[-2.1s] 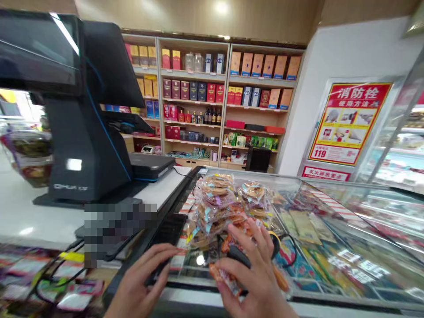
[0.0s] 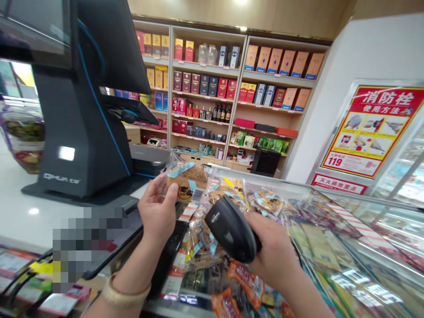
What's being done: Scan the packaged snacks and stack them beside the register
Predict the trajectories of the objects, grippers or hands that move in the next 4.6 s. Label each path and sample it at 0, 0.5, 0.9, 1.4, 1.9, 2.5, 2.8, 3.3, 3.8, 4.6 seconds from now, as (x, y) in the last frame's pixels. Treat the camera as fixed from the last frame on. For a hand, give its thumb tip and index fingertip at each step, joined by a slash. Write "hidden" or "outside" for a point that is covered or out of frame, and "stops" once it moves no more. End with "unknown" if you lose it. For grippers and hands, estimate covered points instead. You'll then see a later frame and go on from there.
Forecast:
black handheld barcode scanner: (233, 230) (241, 234) (259, 244) (270, 235) (274, 228) (261, 225) (247, 234) (247, 232) (256, 237) (266, 225)
clear snack packet with blue label: (186, 179) (176, 178) (155, 197) (149, 195) (149, 195) (149, 195) (149, 195) (149, 195) hidden hidden
clear snack packet with blue label: (213, 198) (213, 198) (213, 198) (213, 198) (213, 198) (200, 187) (197, 186) (189, 181) (151, 194) (151, 193)
left hand: (176, 183)/(167, 174) (169, 181)/(166, 178) (163, 195)/(158, 188) (172, 190)/(174, 183) (214, 204)/(216, 189) (199, 193)/(182, 171) (196, 192)/(182, 176) (187, 185)/(180, 180) (163, 194)/(167, 184) (209, 198)/(204, 205)
right hand: (241, 242)/(235, 230) (241, 240)/(241, 233) (253, 245)/(253, 237) (258, 240)/(262, 229) (262, 231)/(268, 229) (255, 234)/(258, 227) (247, 240)/(247, 229) (246, 240)/(247, 230) (251, 242)/(254, 238) (257, 233)/(262, 225)

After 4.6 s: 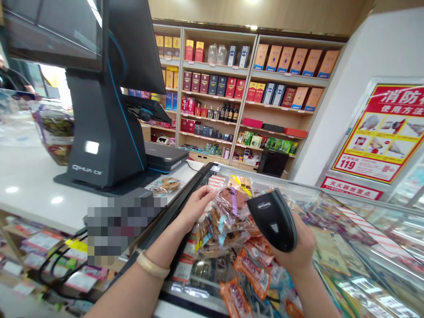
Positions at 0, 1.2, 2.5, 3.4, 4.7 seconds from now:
black handheld barcode scanner: (274, 220) (262, 225) (256, 221) (266, 214) (252, 224)
clear snack packet with purple label: (231, 200) (197, 178) (172, 183) (165, 181) (165, 181)
clear snack packet with purple label: hidden (227, 208) (227, 208) (229, 212) (215, 178)
left hand: (218, 192)/(213, 199) (190, 180)/(189, 184) (176, 182)/(176, 177) (215, 214)/(229, 202) (213, 191)/(208, 186)
right hand: (264, 227)/(269, 219) (257, 231)/(260, 226) (255, 231)/(257, 227) (260, 223)/(262, 215) (250, 234)/(251, 222)

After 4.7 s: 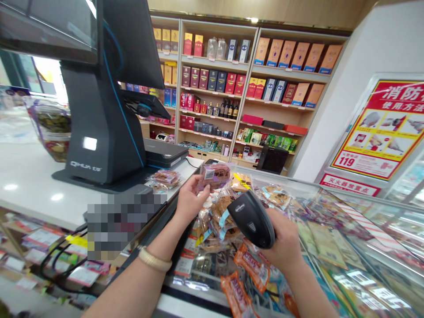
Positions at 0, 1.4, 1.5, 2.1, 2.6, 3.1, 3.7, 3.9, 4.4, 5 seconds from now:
black handheld barcode scanner: (252, 220) (260, 213) (262, 213) (261, 212) (264, 213) (259, 212) (248, 215) (247, 215) (252, 215) (254, 212)
clear snack packet with purple label: (215, 174) (164, 176) (165, 176) (165, 176) (165, 176) (165, 176) (165, 176) (165, 176) hidden hidden
clear snack packet with blue label: (223, 212) (223, 212) (223, 212) (223, 212) (227, 207) (210, 173) (212, 170) (212, 170) (175, 171) (170, 171)
left hand: (213, 187)/(209, 182) (172, 177)/(176, 174) (185, 173)/(189, 174) (227, 243)/(237, 201) (228, 207)/(232, 199) (210, 182)/(204, 176) (212, 183)/(210, 175) (212, 183)/(209, 176) (179, 175)/(178, 174) (179, 178)/(184, 173)
right hand: (250, 229)/(251, 218) (259, 222)/(260, 218) (258, 222)/(261, 216) (257, 220)/(261, 213) (257, 221)/(263, 216) (258, 222)/(260, 218) (254, 228)/(249, 220) (252, 227)/(249, 222) (252, 226)/(252, 219) (257, 223)/(256, 218)

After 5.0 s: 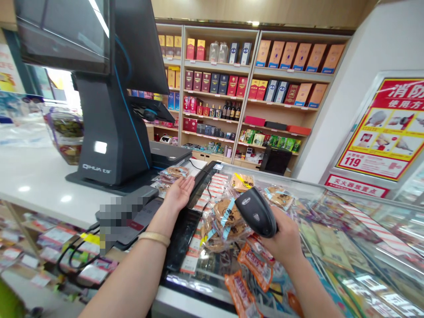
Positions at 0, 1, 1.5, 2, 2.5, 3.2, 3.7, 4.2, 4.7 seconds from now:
clear snack packet with blue label: (227, 212) (224, 197) (211, 173) (220, 181) (185, 170) (174, 174) (177, 170) stops
clear snack packet with blue label: hidden (229, 223) (229, 223) (229, 223) (229, 223) (229, 223) (229, 224) (231, 218) (223, 183)
left hand: (184, 179)/(188, 175) (220, 206)/(222, 193) (213, 184)/(207, 181) (223, 192)/(218, 183) (190, 174)/(186, 177) (185, 174)/(186, 177) (225, 249)/(238, 214) (223, 232)/(238, 218) (220, 189)/(218, 185)

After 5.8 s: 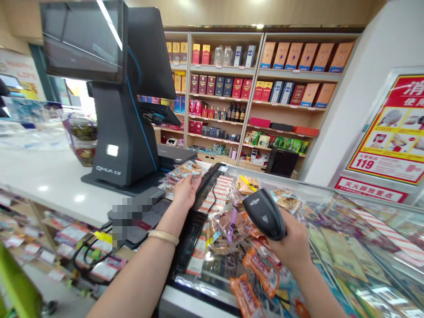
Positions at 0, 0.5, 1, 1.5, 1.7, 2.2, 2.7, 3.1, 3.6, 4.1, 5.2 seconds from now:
clear snack packet with purple label: (231, 224) (231, 224) (231, 224) (231, 224) (234, 227) (226, 193) (227, 186) (223, 185) (215, 187) (201, 186) hidden
clear snack packet with blue label: hidden hidden hidden hidden hidden (223, 229) (223, 229) (223, 229) (223, 229) (223, 229) (220, 183)
left hand: (192, 175)/(192, 173) (186, 171)/(188, 171) (185, 169)/(190, 176) (230, 219)/(234, 201) (224, 250)/(244, 217) (227, 198)/(230, 198) (228, 189)/(227, 188) (223, 185)/(222, 187) (213, 186)/(211, 185) (212, 195)/(209, 186) (211, 175)/(227, 180)

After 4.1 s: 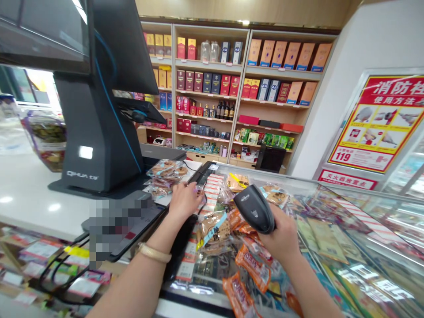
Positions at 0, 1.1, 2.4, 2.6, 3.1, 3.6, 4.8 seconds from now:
clear snack packet with blue label: (214, 231) (208, 184) (192, 191) (192, 190) (189, 189) (189, 189) hidden
clear snack packet with yellow label: hidden (213, 236) (213, 236) (213, 236) (219, 233) (211, 198) (197, 187)
left hand: (202, 196)/(199, 186) (199, 176)/(216, 179) (198, 199)/(198, 191) (195, 196)/(195, 188) (208, 262)/(226, 222) (213, 199)/(219, 185) (200, 192)/(196, 183)
right hand: (258, 220)/(256, 213) (253, 224)/(254, 219) stops

